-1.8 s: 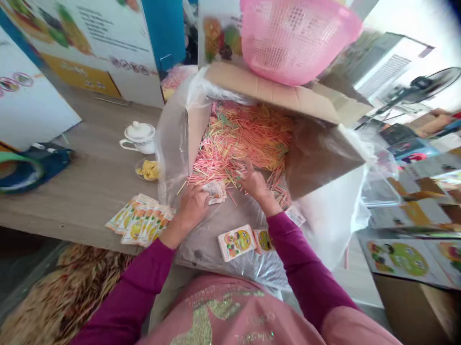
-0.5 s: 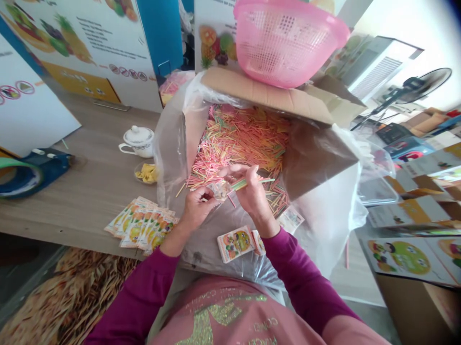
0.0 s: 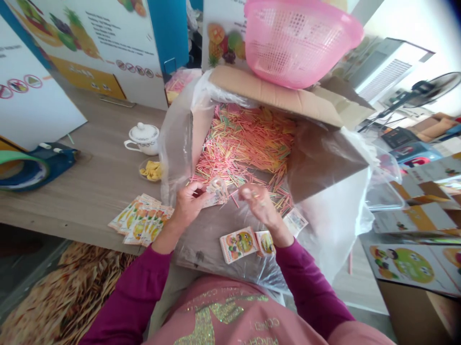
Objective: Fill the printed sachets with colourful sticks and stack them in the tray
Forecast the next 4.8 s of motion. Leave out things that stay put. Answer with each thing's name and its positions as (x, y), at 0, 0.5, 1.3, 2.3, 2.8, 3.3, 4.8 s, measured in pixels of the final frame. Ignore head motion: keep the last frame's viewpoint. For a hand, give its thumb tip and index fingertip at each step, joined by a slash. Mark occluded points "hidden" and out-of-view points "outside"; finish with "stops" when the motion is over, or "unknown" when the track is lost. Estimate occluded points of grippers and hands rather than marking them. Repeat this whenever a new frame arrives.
printed fruit sachet: (215, 193) (221, 191) (224, 202) (210, 229) (169, 230) (159, 233) (159, 233)
left hand: (215, 193)/(207, 194) (229, 200)/(218, 200) (228, 205)/(230, 205) (197, 232)/(203, 234) (175, 221)/(177, 216) (210, 202)/(210, 200) (210, 202)/(212, 202)
right hand: (243, 188)/(239, 200) (229, 180)/(211, 188) (225, 203)/(223, 201) (215, 229)/(210, 229) (256, 189)/(254, 178) (248, 176)/(250, 179) (245, 176)/(242, 172)

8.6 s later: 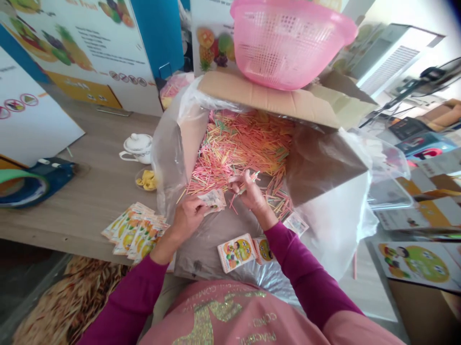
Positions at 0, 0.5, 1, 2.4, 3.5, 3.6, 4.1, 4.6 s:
printed fruit sachet: (211, 200) (215, 198) (212, 197) (160, 241) stops
bunch of colourful sticks: (248, 178) (236, 184) (229, 192) hidden hidden hidden hidden hidden
bunch of colourful sticks: hidden hidden hidden hidden hidden (228, 172) (231, 175) (250, 173)
left hand: (207, 206)/(207, 211) (218, 202)/(213, 202) (218, 204)/(215, 201) (210, 216)/(215, 215) (208, 213)/(212, 214) (208, 212)/(211, 214) (207, 207)/(209, 210) (205, 203)/(206, 208)
right hand: (247, 168)/(229, 181) (232, 172)/(208, 189) (218, 189)/(205, 192) (202, 185)/(202, 186) (217, 180)/(216, 179) (219, 181)/(217, 178) (226, 179)/(226, 180) (238, 167)/(237, 173)

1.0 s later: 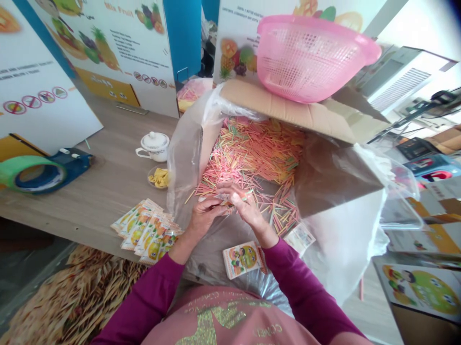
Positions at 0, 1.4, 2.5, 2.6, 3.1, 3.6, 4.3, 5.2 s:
printed fruit sachet: (224, 199) (172, 239) stops
bunch of colourful sticks: hidden hidden hidden (237, 176) (240, 179) (261, 179) (265, 185) (238, 198)
left hand: (228, 208)/(224, 204) (217, 219)/(221, 218) (215, 215)/(219, 216) (216, 214)/(218, 217) (214, 209)/(216, 213) (213, 205)/(214, 210) (224, 207)/(219, 210) (231, 209)/(228, 208)
right hand: (233, 192)/(217, 194) (211, 187)/(210, 188) (226, 184)/(224, 182) (228, 184)/(226, 182) (235, 183)/(235, 184) (250, 173)/(247, 178) (259, 169)/(242, 176) (228, 189)/(212, 195)

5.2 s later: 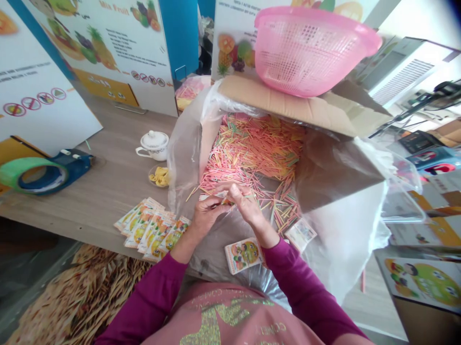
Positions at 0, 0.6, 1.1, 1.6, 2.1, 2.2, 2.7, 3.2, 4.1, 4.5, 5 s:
printed fruit sachet: (222, 198) (223, 204) (226, 217) (219, 223) (186, 237) (187, 238) (195, 244) stops
left hand: (233, 205)/(229, 204) (239, 208)/(235, 206) (225, 220)/(225, 218) (224, 224)/(222, 223) (190, 234)/(194, 224) (201, 226)/(205, 213) (217, 215)/(221, 218) (218, 211)/(220, 214) (211, 203)/(213, 209) (212, 204)/(212, 210) (212, 207)/(213, 212)
right hand: (229, 186)/(213, 192) (234, 185)/(216, 191) (228, 223)/(222, 226) (225, 221)/(219, 222) unknown

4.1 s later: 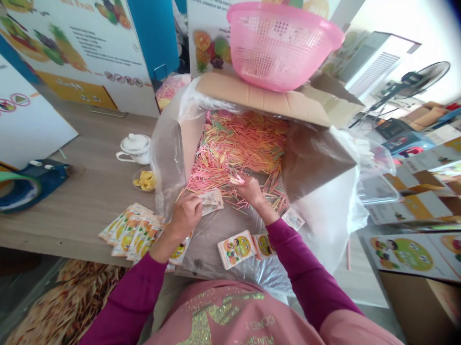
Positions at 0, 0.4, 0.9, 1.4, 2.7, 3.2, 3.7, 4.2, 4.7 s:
printed fruit sachet: (209, 201) (210, 201) (210, 201) (203, 195) (223, 207) (216, 214) (176, 229) (173, 240) (173, 240)
bunch of colourful sticks: (237, 180) (246, 176) (241, 178) (255, 173) hidden hidden hidden hidden hidden
left hand: (201, 203)/(203, 208) (202, 204)/(203, 209) (203, 207)/(205, 212) (202, 196)/(202, 200) (225, 206)/(224, 209) (216, 221)/(214, 219) (188, 230)/(189, 217) (208, 214)/(212, 212) (211, 208)/(212, 212)
right hand: (233, 183)/(232, 183) (237, 179)/(237, 186) (232, 179)/(240, 187) (249, 165)/(236, 175) (240, 184)/(238, 181) (214, 220)/(211, 225) (204, 185)/(204, 187) (205, 187)/(204, 185) (233, 175)/(231, 179)

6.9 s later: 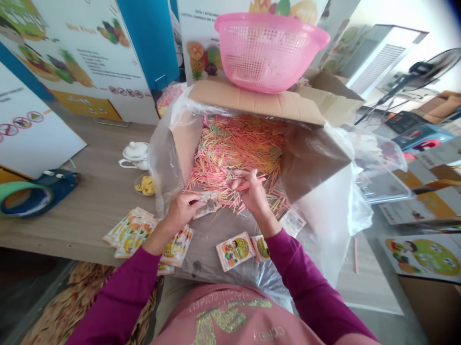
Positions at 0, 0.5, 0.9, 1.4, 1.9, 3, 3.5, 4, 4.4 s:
printed fruit sachet: (206, 202) (205, 202) (210, 196) (217, 204) (211, 214) (167, 247) stops
bunch of colourful sticks: (249, 179) (233, 189) (222, 189) hidden hidden hidden hidden hidden hidden
left hand: (204, 202)/(205, 204) (213, 209)/(210, 209) (222, 201)/(219, 200) (230, 210)/(226, 207) (215, 216)/(215, 219) (202, 213)/(206, 206) (204, 210)/(206, 215) (208, 209)/(211, 213) (201, 208)/(205, 212)
right hand: (254, 165)/(228, 173) (233, 177)/(206, 190) (223, 180)/(211, 175) (228, 195)/(217, 183) (222, 222)/(216, 220) (229, 197)/(240, 183) (240, 186)/(238, 178) unknown

